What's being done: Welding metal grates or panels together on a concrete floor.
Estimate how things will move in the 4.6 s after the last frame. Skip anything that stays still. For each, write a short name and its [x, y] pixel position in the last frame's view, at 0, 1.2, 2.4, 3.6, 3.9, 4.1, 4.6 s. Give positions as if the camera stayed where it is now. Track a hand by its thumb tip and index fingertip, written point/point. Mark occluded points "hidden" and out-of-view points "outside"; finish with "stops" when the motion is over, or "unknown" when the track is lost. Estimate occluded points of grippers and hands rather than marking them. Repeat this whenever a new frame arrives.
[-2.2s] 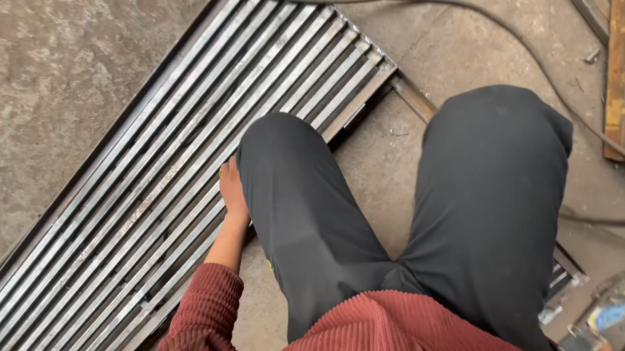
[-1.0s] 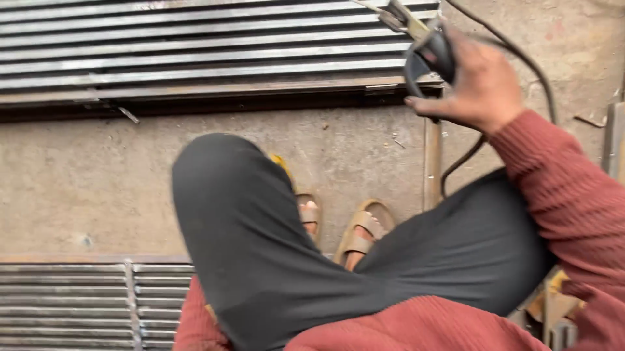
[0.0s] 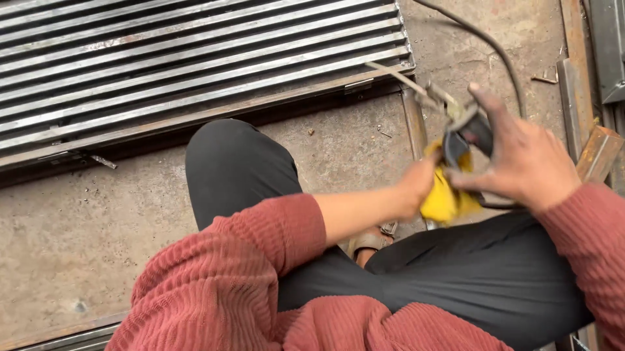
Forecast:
black welding electrode holder with rod and cable: [471, 129] [460, 131] [460, 130] [460, 119] stops
crumpled yellow glove: [445, 195] [462, 209] [467, 210] [463, 200] [464, 200] [465, 198] [468, 197]
left hand: [440, 151]/[457, 162] [445, 151]/[474, 155] [448, 151]/[476, 152] [441, 139]/[465, 147] stops
right hand: [453, 178]/[475, 88] [443, 183]/[463, 88] [440, 179]/[462, 88] [440, 173]/[467, 78] [440, 173]/[465, 77] stops

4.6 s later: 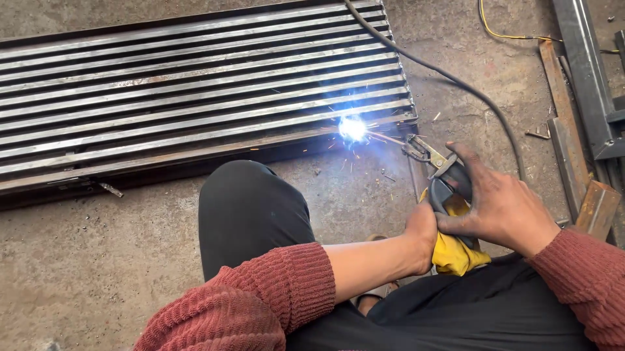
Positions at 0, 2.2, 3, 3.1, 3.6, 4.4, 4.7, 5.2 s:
black welding electrode holder with rod and cable: [453, 175] hidden [499, 140] [498, 130] [493, 121] [471, 121] [472, 117] [489, 105]
crumpled yellow glove: [455, 253] outside outside outside [177, 335] [449, 185] [464, 183] [481, 177]
left hand: [432, 199]/[452, 206] [275, 324]/outside [281, 331]/outside [275, 330]/outside [193, 321]/[176, 321] [448, 148]/[470, 154] [477, 136]/[478, 145] [497, 123]/[493, 131]

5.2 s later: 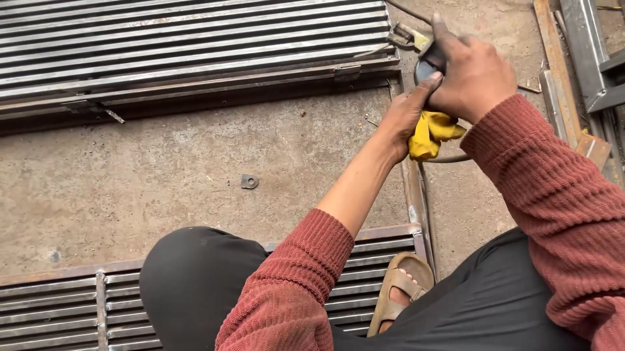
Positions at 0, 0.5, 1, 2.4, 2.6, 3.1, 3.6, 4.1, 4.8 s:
black welding electrode holder with rod and cable: [431, 59] outside outside outside outside [496, 8] [442, 52] [433, 53] [433, 55]
crumpled yellow glove: [432, 135] [529, 189] [445, 314] outside [533, 190] [484, 169] [418, 122] [425, 119] [426, 122]
left hand: [436, 73]/[444, 89] outside/[613, 257] outside outside outside/[612, 264] [528, 160]/[543, 134] [415, 66]/[451, 86] [435, 71]/[444, 81] [435, 71]/[452, 82]
right hand: [431, 88]/[439, 15] outside outside outside [512, 9]/outside [471, 40]/outside [419, 93]/[463, 5] [440, 84]/[454, 5] [432, 87]/[452, 4]

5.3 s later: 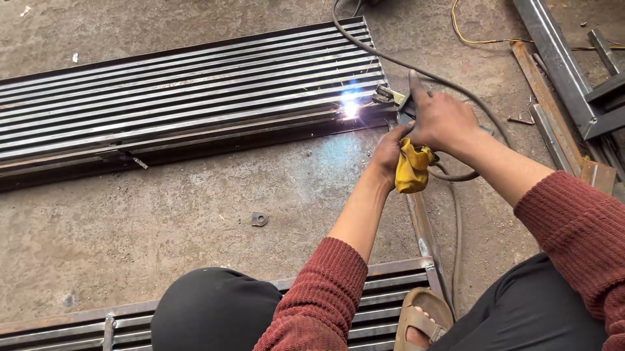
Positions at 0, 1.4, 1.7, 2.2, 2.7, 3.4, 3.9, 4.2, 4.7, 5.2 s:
black welding electrode holder with rod and cable: [409, 107] [407, 109] [407, 111] [409, 112] [413, 107] [434, 142] [408, 185] [404, 175] [398, 170] [399, 170]
crumpled yellow glove: [413, 167] [410, 169] [410, 170] [411, 171] [410, 165] [398, 170] [371, 215] [373, 209] [367, 207] [369, 205]
left hand: [411, 123]/[426, 131] [408, 125]/[428, 137] [409, 126]/[428, 136] [411, 128]/[428, 138] [414, 123]/[422, 131] [417, 140]/[416, 149] [403, 182]/[398, 191] [401, 177]/[399, 185] [393, 173]/[397, 178] [391, 171]/[397, 174]
right hand: [411, 135]/[416, 71] [408, 141]/[416, 75] [409, 140]/[417, 77] [412, 140]/[419, 77] [420, 134]/[428, 67] [420, 151]/[464, 128] [395, 180]/[425, 179] [396, 175]/[421, 168] [386, 172]/[416, 164] [382, 169]/[417, 163]

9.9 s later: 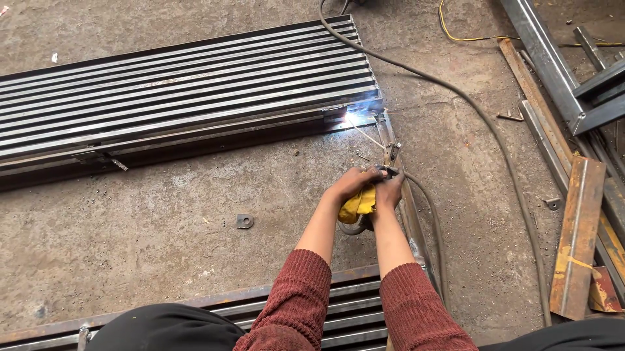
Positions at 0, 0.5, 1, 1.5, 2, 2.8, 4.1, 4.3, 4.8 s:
black welding electrode holder with rod and cable: [388, 173] [394, 173] [389, 167] [388, 169] [400, 171] [331, 183] [333, 176] stops
crumpled yellow glove: [357, 205] [358, 204] [358, 201] [358, 202] [362, 198] [361, 225] [358, 217] stops
left hand: [382, 174]/[379, 183] [384, 175]/[373, 186] [383, 171]/[377, 181] [381, 172]/[378, 181] [387, 168]/[389, 169] [334, 178]/[347, 172] stops
right hand: [373, 168]/[401, 168] [381, 169]/[404, 169] [375, 165]/[402, 164] [375, 167]/[401, 165] [387, 167]/[416, 169] [325, 200]/[323, 154] [326, 195]/[333, 149] stops

